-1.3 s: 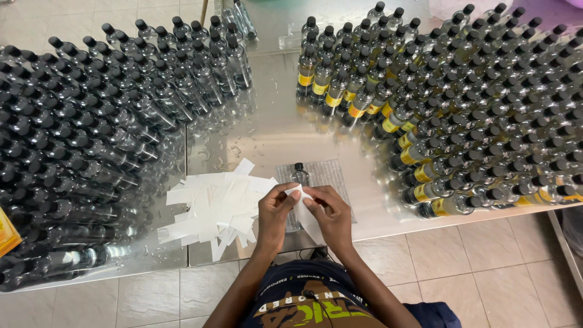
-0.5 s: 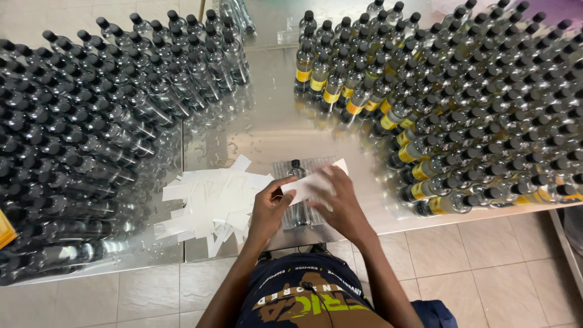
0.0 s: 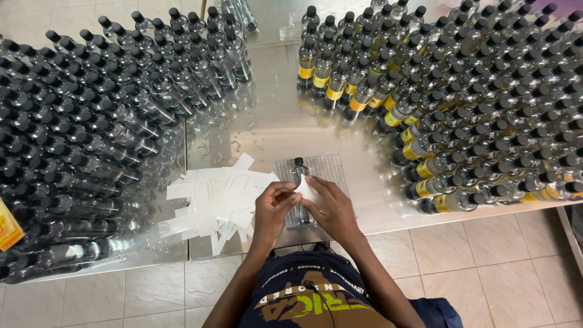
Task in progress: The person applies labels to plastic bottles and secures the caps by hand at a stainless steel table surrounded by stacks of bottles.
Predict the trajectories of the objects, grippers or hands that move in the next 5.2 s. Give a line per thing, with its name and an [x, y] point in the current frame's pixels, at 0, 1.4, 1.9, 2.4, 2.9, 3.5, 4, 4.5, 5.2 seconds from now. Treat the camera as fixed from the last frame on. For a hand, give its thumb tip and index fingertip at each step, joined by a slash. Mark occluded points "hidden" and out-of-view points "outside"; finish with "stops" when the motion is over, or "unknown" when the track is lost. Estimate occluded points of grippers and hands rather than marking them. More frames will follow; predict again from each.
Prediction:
yellow bottle label: [305, 190] [298, 218] [301, 211] [310, 196] [301, 205] [306, 207] [320, 189] [306, 197] [305, 199]
left hand: [298, 195]/[294, 186] [303, 190]/[302, 184] [294, 188]/[296, 184] [298, 192]/[300, 191] [296, 192]/[299, 193] [297, 193]/[299, 190] [306, 213]/[303, 203] [293, 202]/[296, 196] [296, 199]/[299, 199]
right hand: [300, 201]/[307, 179] [310, 192]/[309, 197] [318, 184]/[314, 188] [317, 184]/[323, 178] [299, 201]/[301, 192] [305, 198]/[302, 190] [345, 180]/[361, 173] [310, 195]/[314, 176] [298, 204]/[304, 186]

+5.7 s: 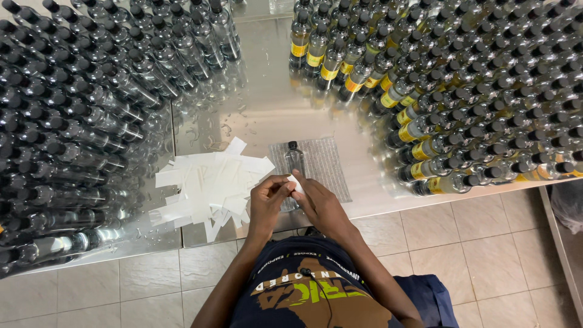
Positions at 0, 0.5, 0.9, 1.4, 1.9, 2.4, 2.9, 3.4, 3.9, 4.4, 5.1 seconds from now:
yellow bottle label: [296, 184] [298, 185] [301, 183] [285, 191] [291, 187] [252, 201] [238, 210] [257, 182] [281, 164] [297, 159] [300, 175]
white label backing strip: hidden hidden hidden hidden hidden hidden [230, 204] [207, 185] [227, 190] [199, 195] [199, 195]
left hand: [293, 181]/[294, 181] [294, 180]/[295, 179] [295, 184]/[297, 180] [275, 179]/[275, 174] [262, 196]/[273, 195] [244, 196]/[253, 181] [222, 190]/[238, 187] [165, 183]/[174, 178] [247, 190]/[242, 175] [290, 181]/[285, 168] [294, 177]/[292, 181]
right hand: [293, 194]/[291, 173] [298, 190]/[296, 176] [312, 177]/[309, 181] [322, 176]/[320, 172] [306, 176]/[304, 174] [254, 196]/[252, 190] [230, 201]/[230, 194] [286, 181]/[283, 177] [292, 174]/[289, 167] [281, 189]/[284, 163] [309, 173]/[312, 177]

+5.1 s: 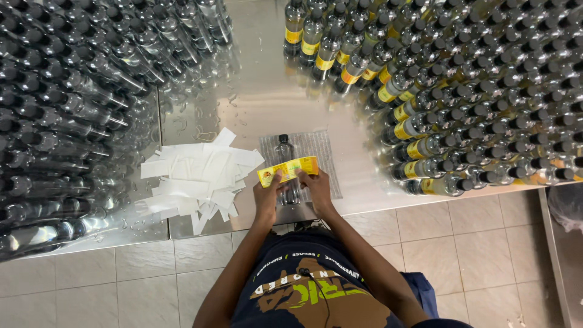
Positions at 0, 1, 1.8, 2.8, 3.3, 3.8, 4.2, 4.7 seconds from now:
clear plastic bottle with black cap: [287, 169] [287, 169] [287, 169] [287, 169] [287, 169] [290, 168] [266, 175] [260, 210]
yellow bottle label: [288, 170] [290, 169] [290, 170] [289, 168] [288, 169] [292, 166] [276, 176] [278, 204]
left hand: [281, 172]/[280, 175] [285, 166]/[276, 174] [284, 167]/[275, 175] [286, 165]/[277, 170] [294, 181]/[276, 174] [290, 190]/[278, 174] [240, 148]/[249, 123] [249, 148]/[264, 124]
right hand: [296, 169]/[300, 173] [296, 169]/[300, 170] [297, 167]/[300, 170] [296, 169]/[300, 168] [291, 173]/[298, 171] [283, 189]/[298, 179] [278, 215]/[279, 190] [323, 162]/[308, 154]

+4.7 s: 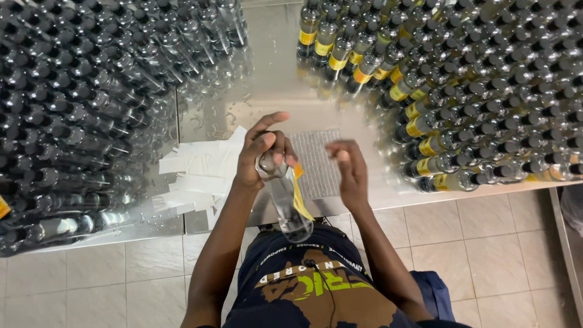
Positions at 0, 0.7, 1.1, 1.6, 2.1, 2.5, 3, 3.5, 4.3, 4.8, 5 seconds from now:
clear plastic bottle with black cap: [286, 193] [299, 178] [298, 171] [296, 161] [301, 155] [312, 159] [288, 157] [283, 156] [283, 152] [294, 152] [312, 142]
yellow bottle label: [299, 192] [311, 184] [309, 189] [308, 171] [307, 156] [298, 170] [285, 162] [288, 163] [288, 159] [299, 153] [313, 145]
left hand: [273, 137]/[286, 114] [295, 129]/[299, 113] [295, 128]/[296, 113] [297, 127]/[296, 114] [269, 107]/[272, 102] [265, 105]/[287, 106] [279, 132]/[273, 127] [245, 124]/[263, 124] [234, 124]/[240, 110] [277, 134]/[281, 124] [246, 145]/[235, 131]
right hand: [343, 151]/[327, 145] [322, 144]/[301, 109] [312, 164]/[311, 109] [293, 170]/[312, 112] [312, 199]/[322, 145] [342, 186]/[307, 190] [291, 191]/[288, 182] [278, 199]/[300, 170] [287, 190]/[310, 158] [293, 197]/[313, 161] [304, 182]/[322, 157]

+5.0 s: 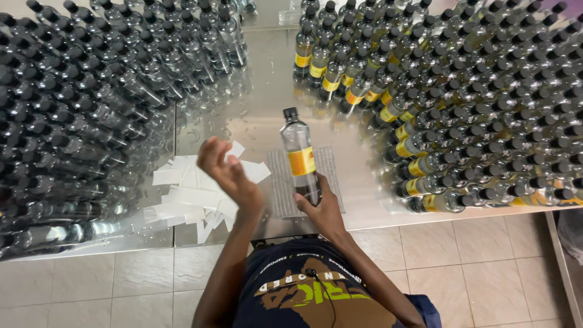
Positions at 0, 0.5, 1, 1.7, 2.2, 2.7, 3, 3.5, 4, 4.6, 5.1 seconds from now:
clear plastic bottle with black cap: [301, 158] [356, 137] [371, 110] stops
yellow bottle label: [302, 161] [353, 144] [367, 114] stops
clear plastic bottle with black cap: hidden hidden hidden [60, 122] [27, 141] [256, 178] [265, 185] stops
yellow bottle label: hidden hidden outside outside outside outside [210, 172] [292, 180] [287, 172] [280, 180] [277, 187]
left hand: [234, 158]/[224, 144] [181, 220]/[173, 211] [87, 249]/[74, 243] outside outside [33, 211]/[14, 198] [228, 195]/[225, 184] [295, 205]/[287, 187] [276, 170]/[276, 165] [274, 177]/[277, 172] [272, 181]/[276, 174]
right hand: [293, 197]/[312, 174] [342, 155]/[355, 144] [358, 121]/[376, 115] [137, 143]/[146, 118] [146, 143]/[161, 128] [295, 181]/[306, 187] [283, 182]/[304, 177] [293, 175]/[295, 166] [285, 187]/[296, 167] [278, 186]/[286, 168] [271, 192]/[282, 172]

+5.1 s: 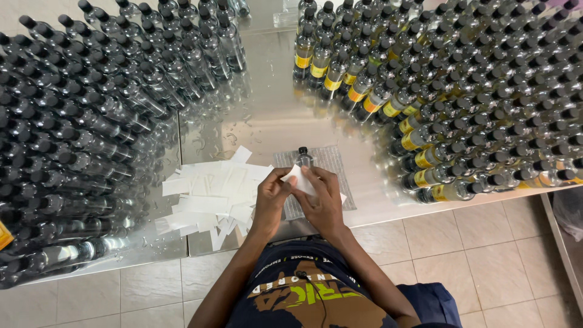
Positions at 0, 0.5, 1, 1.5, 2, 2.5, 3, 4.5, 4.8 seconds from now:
yellow bottle label: [302, 182] [303, 182] [326, 168] [312, 181] [303, 190] [303, 188] [304, 206] [302, 184] [298, 186]
left hand: [295, 178]/[297, 170] [298, 176]/[301, 172] [311, 195]/[305, 184] [304, 190]/[299, 181] [295, 185]/[295, 183] [297, 189]/[294, 180] [296, 185]/[293, 172] [296, 186]/[294, 182] [295, 185]/[294, 183]
right hand: [294, 189]/[305, 167] [302, 188]/[306, 171] [350, 164]/[354, 160] [306, 194]/[307, 173] [298, 198]/[298, 179] [297, 197]/[305, 174] [309, 182]/[306, 182] [297, 192]/[299, 176] [296, 193]/[295, 179]

